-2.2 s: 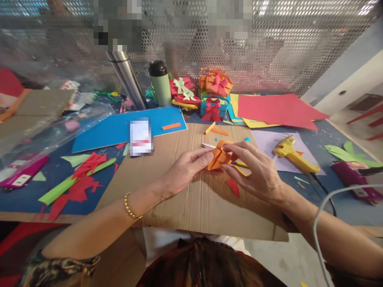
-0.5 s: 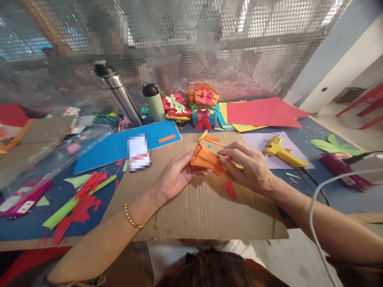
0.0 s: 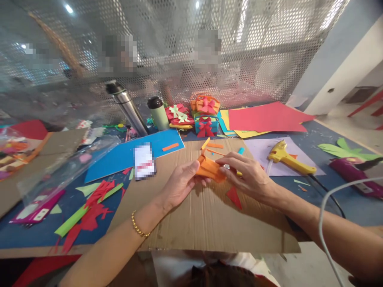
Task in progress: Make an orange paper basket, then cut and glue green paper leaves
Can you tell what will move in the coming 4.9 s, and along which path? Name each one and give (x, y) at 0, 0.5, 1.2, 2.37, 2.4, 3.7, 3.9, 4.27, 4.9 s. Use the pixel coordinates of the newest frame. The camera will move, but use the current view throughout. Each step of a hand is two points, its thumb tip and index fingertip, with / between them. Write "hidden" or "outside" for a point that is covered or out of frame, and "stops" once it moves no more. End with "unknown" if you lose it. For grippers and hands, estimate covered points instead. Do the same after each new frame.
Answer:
orange paper basket: (211, 169) (214, 169) (217, 169) (219, 170) (219, 170) (219, 168) (219, 168) (214, 167) (217, 165)
left hand: (199, 158)/(211, 169) (202, 160)/(214, 172) (206, 164)/(215, 174) (215, 171)/(226, 163) (215, 171)/(226, 164) (218, 172)/(222, 159) (219, 173)/(222, 159) (216, 169)/(220, 157) (209, 165)/(215, 165)
right hand: (222, 166)/(215, 166) (221, 162)/(220, 171) (232, 160)/(219, 166) (218, 182)/(220, 185) (218, 182)/(220, 185) (219, 179)/(222, 185) (219, 178)/(225, 184) (220, 175)/(214, 170) (225, 159)/(212, 151)

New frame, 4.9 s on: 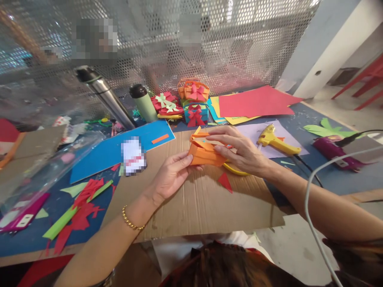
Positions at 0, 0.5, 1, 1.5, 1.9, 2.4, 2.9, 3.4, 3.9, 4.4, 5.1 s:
orange paper basket: (206, 154) (207, 155) (209, 159) (210, 160) (209, 160) (207, 164) (206, 166) (204, 163) (197, 153) (197, 156) (196, 148)
left hand: (198, 154)/(205, 154) (200, 156)/(205, 155) (201, 159)/(206, 158) (201, 159)/(207, 157) (201, 157)/(205, 156) (212, 160)/(203, 160) (209, 157)/(201, 162) (205, 155)/(201, 162) (189, 144)/(191, 151) (190, 145)/(193, 153) (186, 144)/(194, 147)
right hand: (214, 147)/(201, 140) (211, 151)/(207, 148) (210, 154)/(212, 153) (211, 154)/(211, 154) (212, 154)/(208, 155) (211, 157)/(206, 158) (212, 156)/(201, 159) (205, 174)/(200, 161) (210, 157)/(203, 141) (212, 157)/(204, 148) (207, 150)/(203, 153)

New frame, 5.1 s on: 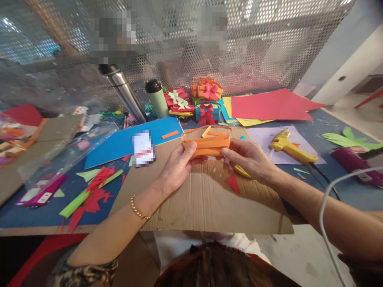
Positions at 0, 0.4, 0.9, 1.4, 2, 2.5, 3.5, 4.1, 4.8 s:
orange paper basket: (207, 146) (210, 140) (211, 141) (207, 144) (207, 147) (207, 146) (205, 153) (208, 155) (209, 155)
left hand: (198, 140)/(204, 144) (201, 144)/(201, 148) (204, 146)/(201, 149) (209, 152)/(206, 149) (205, 154)/(206, 147) (205, 151)/(206, 145) (194, 146)/(200, 146) (197, 149)/(205, 149) (196, 149)/(203, 149)
right hand: (219, 149)/(213, 152) (222, 144)/(218, 149) (221, 145)/(219, 152) (216, 150)/(213, 152) (214, 156)/(211, 154) (215, 154)/(212, 154) (219, 161)/(212, 154) (221, 158)/(212, 154) (226, 150)/(223, 155)

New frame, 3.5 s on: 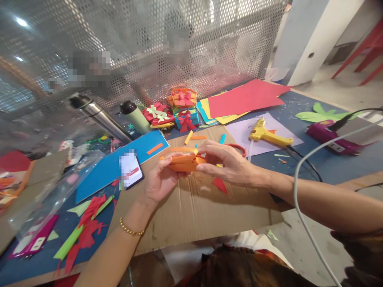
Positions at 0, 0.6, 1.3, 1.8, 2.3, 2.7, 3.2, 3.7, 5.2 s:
orange paper basket: (184, 162) (187, 163) (189, 163) (188, 161) (190, 152) (192, 150) (191, 158) (201, 167) (209, 166)
left hand: (174, 157)/(181, 156) (176, 160)/(186, 157) (176, 160)/(185, 158) (175, 158)/(182, 157) (176, 157)/(184, 154) (181, 157)/(184, 156) (174, 154)/(183, 148) (193, 163)/(196, 158) (193, 157)/(199, 154)
right hand: (194, 169)/(192, 161) (195, 166)/(193, 161) (196, 158)/(201, 160) (198, 147)/(202, 156) (199, 152)/(198, 152) (199, 151)/(195, 146) (199, 145)/(198, 151) (200, 152)/(201, 152) (210, 144)/(206, 141)

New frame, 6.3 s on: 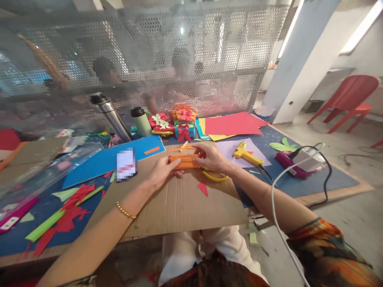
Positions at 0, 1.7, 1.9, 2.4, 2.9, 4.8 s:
orange paper basket: (185, 161) (186, 137) (186, 137) (186, 137) (187, 137) (184, 137)
left hand: (185, 160)/(182, 159) (176, 132)/(172, 123) (177, 133)/(174, 124) (179, 134)/(180, 128) (180, 135)/(181, 130) (226, 141)/(224, 136)
right hand: (195, 159)/(189, 147) (212, 135)/(213, 130) (212, 137)/(213, 131) (228, 119)/(233, 115) (222, 127)/(226, 123) (233, 124)/(237, 120)

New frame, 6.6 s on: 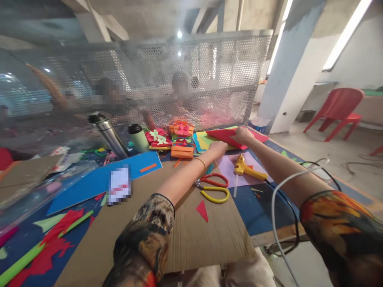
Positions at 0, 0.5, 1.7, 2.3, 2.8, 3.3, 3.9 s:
bunch of red paper sheets: (232, 137) (230, 138) hidden (221, 153) stops
light green paper sheet: (207, 140) (208, 140) (219, 136) (214, 138) (176, 132) (184, 214) (188, 219)
left hand: (227, 154)/(224, 148) (219, 146)/(222, 147) (218, 143)/(223, 144) (214, 131)/(215, 134) (193, 133)/(196, 138) (154, 265)/(164, 241) (148, 257)/(159, 255)

